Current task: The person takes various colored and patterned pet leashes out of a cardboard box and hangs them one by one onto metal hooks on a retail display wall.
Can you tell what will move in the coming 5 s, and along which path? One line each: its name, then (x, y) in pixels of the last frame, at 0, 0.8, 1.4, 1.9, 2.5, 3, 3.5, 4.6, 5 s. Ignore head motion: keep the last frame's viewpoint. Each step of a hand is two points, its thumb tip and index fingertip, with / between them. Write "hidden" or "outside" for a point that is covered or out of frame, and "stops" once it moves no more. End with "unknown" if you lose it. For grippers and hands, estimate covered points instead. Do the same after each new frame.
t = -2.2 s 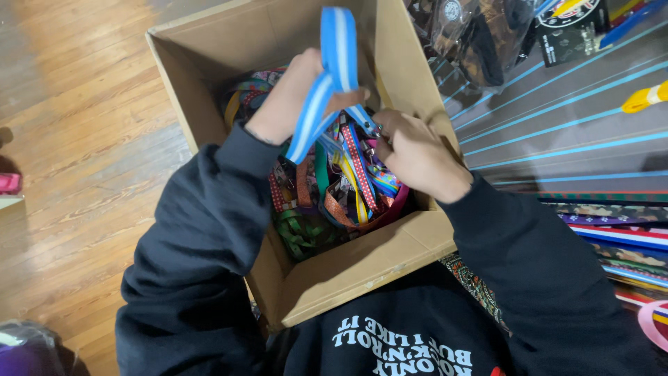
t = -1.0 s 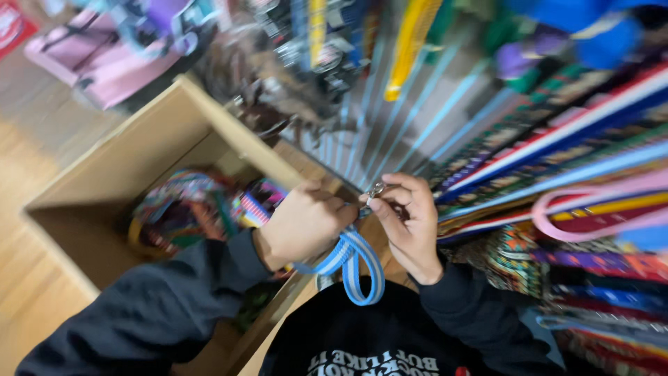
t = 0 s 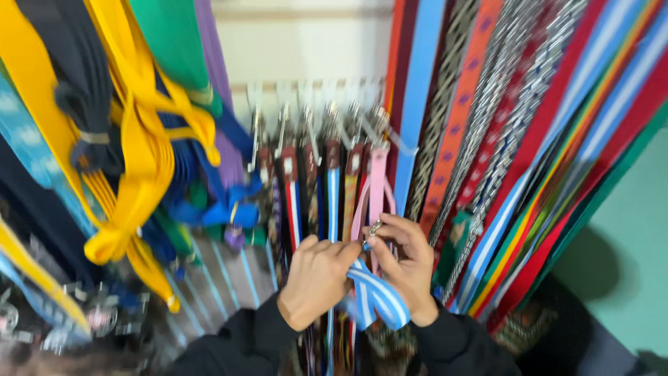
blue and white striped leash: (373, 292) (386, 243) (365, 249) (347, 250) (348, 203) (348, 203) hidden hidden hidden
left hand: (345, 266)/(355, 250) (366, 198)/(376, 173) (357, 224)/(370, 175) (355, 222)/(356, 172) (325, 263)/(328, 212) outside/(191, 332) outside outside outside
right hand: (371, 239)/(382, 217) (383, 169)/(390, 141) (374, 190)/(372, 163) (373, 193)/(362, 158) (341, 241)/(330, 206) (218, 358)/(191, 322) outside outside outside

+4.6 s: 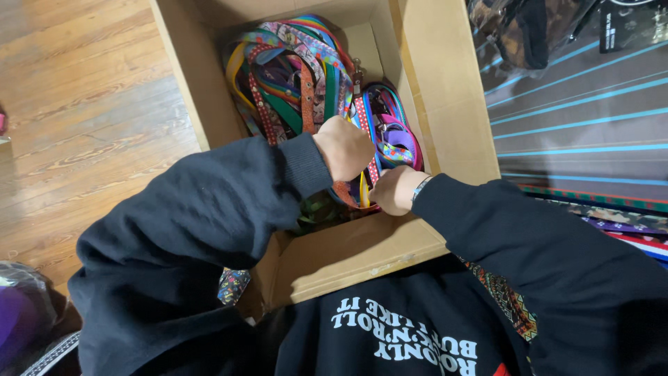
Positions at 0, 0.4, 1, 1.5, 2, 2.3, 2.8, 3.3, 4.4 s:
orange patterned leash: (342, 193) (345, 201) (367, 147) (386, 76) (366, 74) (458, 53) (370, 56) (427, 73) (387, 50)
left hand: (357, 139)/(352, 150) (350, 133)/(343, 135) (357, 114)/(352, 114) (391, 109)/(377, 117) (383, 18)/(373, 60) (419, 80)/(366, 107) (402, 41)/(374, 83) (385, 114)/(374, 117) (393, 31)/(365, 81)
right hand: (382, 193)/(384, 199) (362, 201)/(366, 205) (377, 137)/(377, 138) (430, 54)/(417, 55) (384, 112)/(381, 119) (461, 51)/(443, 56) (375, 115)/(365, 104) (460, 50)/(438, 47) (404, 77)/(389, 86)

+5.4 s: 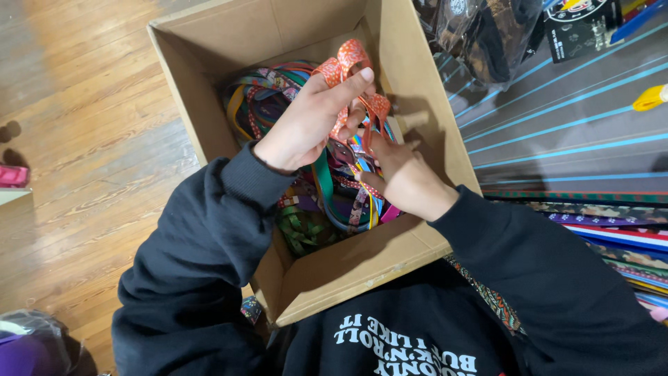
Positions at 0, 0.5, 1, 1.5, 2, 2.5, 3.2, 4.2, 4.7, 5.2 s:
orange patterned leash: (353, 86) (348, 85) (354, 82) (392, 158) (450, 197) outside outside hidden outside outside
left hand: (372, 72)/(371, 95) (364, 65)/(364, 88) (375, 90)/(362, 109) (387, 197)/(370, 184) (426, 248)/(394, 225) (629, 339)/(625, 321) outside outside unknown
right hand: (364, 177)/(367, 146) (363, 178)/(380, 173) (372, 182)/(375, 173) (417, 192)/(416, 184) (479, 233)/(479, 226) outside outside unknown

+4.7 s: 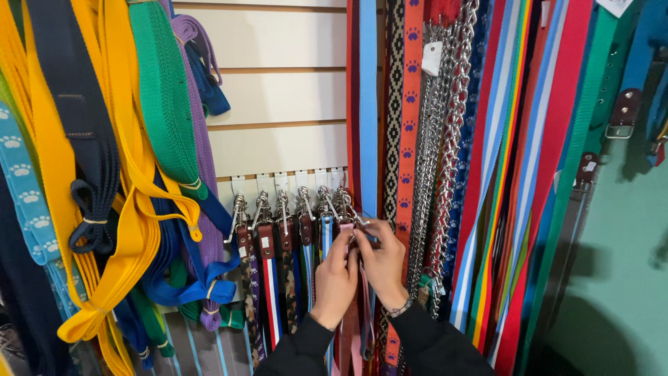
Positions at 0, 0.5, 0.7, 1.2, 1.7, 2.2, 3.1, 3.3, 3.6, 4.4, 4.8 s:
orange patterned leash: (352, 319) (354, 307) (355, 310) (331, 332) (331, 332) hidden hidden hidden hidden hidden hidden
left hand: (355, 253)/(351, 230) (351, 248)/(352, 226) (348, 250)/(351, 225) (325, 298)/(328, 267) outside outside outside outside outside outside outside
right hand: (358, 232)/(364, 221) (360, 241)/(354, 217) (360, 249)/(352, 219) (336, 298)/(336, 268) outside outside outside outside outside outside outside

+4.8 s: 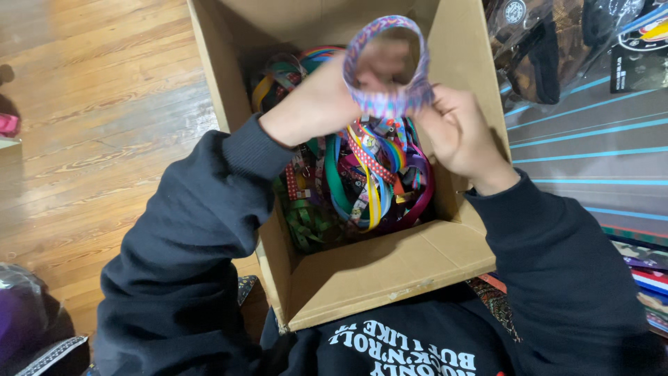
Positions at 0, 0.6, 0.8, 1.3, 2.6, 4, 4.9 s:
purple, pink and blue patterned leash: (388, 89) (404, 46) (409, 40) (400, 77) (385, 68) (369, 77) (400, 125)
left hand: (404, 95)/(414, 57) (383, 71)/(391, 88) (379, 56)/(397, 64) (395, 78)/(387, 102) (401, 67)/(407, 68) (389, 52)/(402, 46) (397, 119)/(411, 88)
right hand: (403, 102)/(391, 113) (425, 79)/(405, 82) (453, 68)/(436, 77) (392, 107)/(395, 103) (381, 126)/(378, 104) (416, 94)/(401, 91) (464, 65)/(413, 64)

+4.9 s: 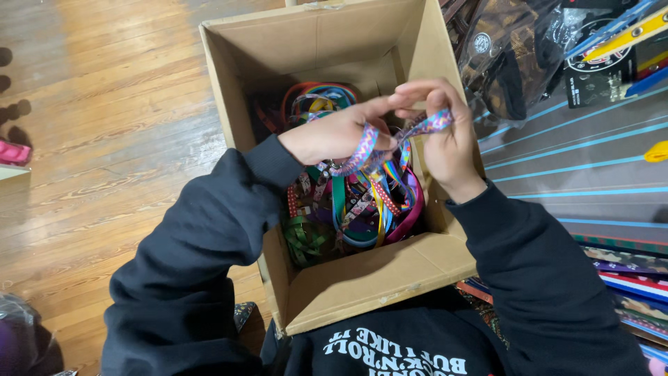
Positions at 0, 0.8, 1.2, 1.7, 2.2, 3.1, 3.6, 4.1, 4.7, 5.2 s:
purple, pink and blue patterned leash: (391, 141) (383, 139) (378, 135) (397, 145) (525, 218) outside outside outside outside outside
left hand: (389, 137)/(401, 110) (384, 137)/(398, 139) (366, 123)/(389, 115) (380, 145)/(395, 127) (505, 250)/(511, 225) outside outside outside unknown
right hand: (442, 87)/(399, 88) (425, 110)/(402, 83) (334, 191)/(335, 184) (377, 186)/(368, 175) (572, 239)/(599, 228) unknown

